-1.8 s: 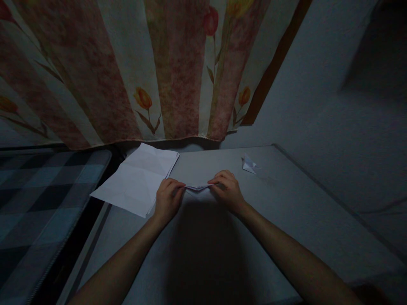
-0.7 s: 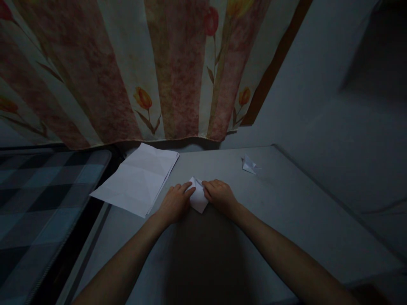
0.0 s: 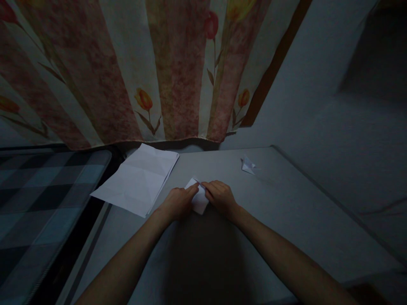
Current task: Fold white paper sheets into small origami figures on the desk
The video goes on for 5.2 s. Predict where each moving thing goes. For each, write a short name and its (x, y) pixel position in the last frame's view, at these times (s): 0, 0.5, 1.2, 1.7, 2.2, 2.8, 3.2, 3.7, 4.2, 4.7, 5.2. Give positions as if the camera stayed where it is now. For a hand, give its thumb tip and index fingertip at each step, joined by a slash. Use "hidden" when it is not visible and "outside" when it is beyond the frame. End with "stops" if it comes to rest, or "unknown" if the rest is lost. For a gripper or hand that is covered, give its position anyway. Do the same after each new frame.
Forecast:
folded white origami paper: (199, 197) (198, 199) (194, 184) (195, 183) (195, 182) (196, 189) (196, 188) (196, 181) (195, 182) (193, 179) (194, 181)
left hand: (188, 202)/(198, 190) (185, 200)/(196, 187) (190, 188)/(191, 179) (184, 185)/(188, 180) (183, 185)/(183, 179) (181, 189)/(188, 189) (193, 195)/(187, 188) (191, 188)/(185, 182) (186, 182)/(187, 178) (198, 188)/(190, 171) (185, 181)/(188, 175)
right hand: (205, 190)/(200, 185) (205, 203)/(198, 192) (203, 187)/(198, 179) (203, 180)/(201, 179) (203, 181)/(203, 174) (209, 185)/(201, 186) (201, 192)/(200, 179) (203, 181)/(203, 180) (196, 183)/(195, 178) (192, 183)/(191, 173) (204, 179)/(198, 173)

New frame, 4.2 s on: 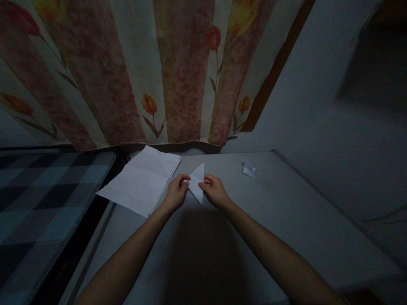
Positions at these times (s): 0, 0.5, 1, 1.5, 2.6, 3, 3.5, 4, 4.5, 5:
left hand: (188, 183)/(190, 180) (200, 190)/(192, 173) (187, 182)/(190, 177) (189, 193)/(195, 189) (190, 184)/(188, 183) (190, 186)/(194, 182) (188, 184)/(191, 178) (187, 182)/(190, 181) (194, 190)/(195, 189) (192, 188)/(193, 178)
right hand: (198, 184)/(197, 180) (195, 184)/(193, 174) (205, 180)/(200, 175) (209, 191)/(200, 186) (203, 182)/(206, 181) (204, 186)/(201, 179) (204, 184)/(203, 181) (205, 180)/(203, 180) (206, 188)/(201, 188) (205, 185)/(203, 174)

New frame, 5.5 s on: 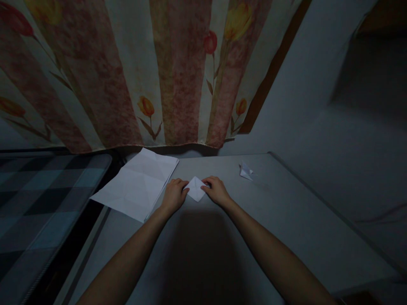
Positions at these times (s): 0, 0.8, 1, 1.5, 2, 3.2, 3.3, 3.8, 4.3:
folded white origami paper: (196, 189) (196, 195) (196, 196) (196, 195) (195, 195) (194, 198) (196, 195) (195, 187) (195, 190)
left hand: (188, 189)/(189, 184) (182, 192)/(188, 193) (184, 193)/(190, 194) (199, 200)/(190, 198) (197, 201)/(188, 199) (193, 191)/(191, 190) (194, 190)/(194, 189) (199, 196)/(192, 183) (194, 192)/(193, 184)
right hand: (202, 187)/(201, 184) (206, 192)/(201, 195) (206, 194)/(202, 197) (199, 197)/(202, 198) (201, 198)/(204, 200) (195, 195)/(197, 192) (197, 193)/(200, 191) (195, 190)/(197, 182) (197, 191)/(194, 182)

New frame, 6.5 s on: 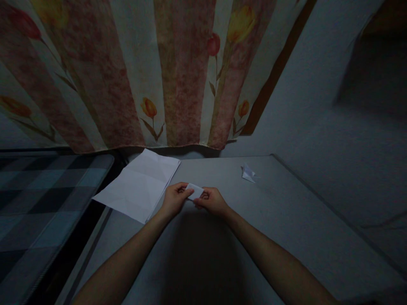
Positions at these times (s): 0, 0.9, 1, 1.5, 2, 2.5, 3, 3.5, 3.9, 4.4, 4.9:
left hand: (193, 190)/(192, 189) (193, 200)/(195, 197) (193, 199)/(195, 195) (192, 201)/(195, 196) (192, 192)/(189, 195) (191, 191)/(189, 195) (190, 193)/(188, 189) (193, 190)/(189, 191) (194, 188)/(188, 189) (194, 188)/(186, 186) (190, 196)/(191, 197)
right hand: (193, 202)/(196, 199) (203, 200)/(199, 189) (203, 198)/(198, 187) (198, 202)/(196, 196) (197, 192)/(199, 195) (198, 191)/(198, 193) (195, 190)/(199, 192) (192, 190)/(196, 191) (194, 187)/(197, 189) (194, 187)/(198, 182) (195, 195)/(196, 195)

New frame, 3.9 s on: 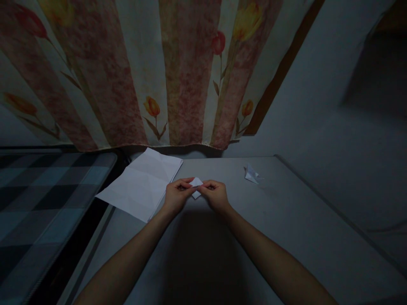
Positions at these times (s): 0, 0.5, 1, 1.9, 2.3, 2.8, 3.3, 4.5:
folded white origami paper: (196, 187) (197, 190) (197, 191) (197, 192) (198, 193) (197, 195) (197, 194) (197, 198)
left hand: (197, 188)/(191, 189) (197, 188)/(189, 186) (193, 195)/(193, 196) (193, 193)/(197, 185) (193, 194)/(194, 190) (194, 193)/(193, 193) (196, 195)/(196, 193) (191, 207)/(198, 191)
right hand: (197, 187)/(200, 189) (197, 186)/(201, 182) (198, 195)/(198, 195) (201, 192)/(200, 185) (203, 195)/(202, 191) (202, 194)/(202, 193) (201, 194)/(200, 193) (201, 204)/(199, 196)

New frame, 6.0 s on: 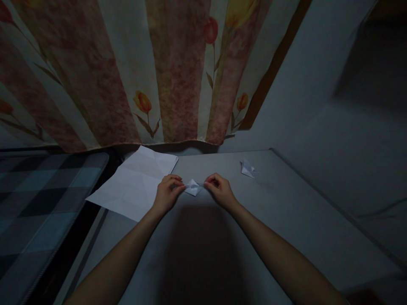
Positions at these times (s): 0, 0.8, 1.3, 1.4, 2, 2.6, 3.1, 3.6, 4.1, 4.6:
folded white origami paper: (193, 188) (195, 182) (196, 185) (196, 186) (195, 188) (212, 172) (234, 167) stops
left hand: (184, 185)/(183, 188) (178, 182)/(176, 182) (184, 184)/(182, 185) (185, 185)/(183, 185) (184, 185)/(183, 185) (183, 184)/(182, 184) stops
right hand: (205, 183)/(206, 184) (213, 180)/(215, 181) (211, 181)/(214, 182) (210, 183)/(212, 183) (209, 185)/(207, 185) (226, 174)/(224, 174) (247, 171)/(245, 170) (248, 170)/(246, 169) (248, 168)/(248, 165) (239, 170)/(237, 169)

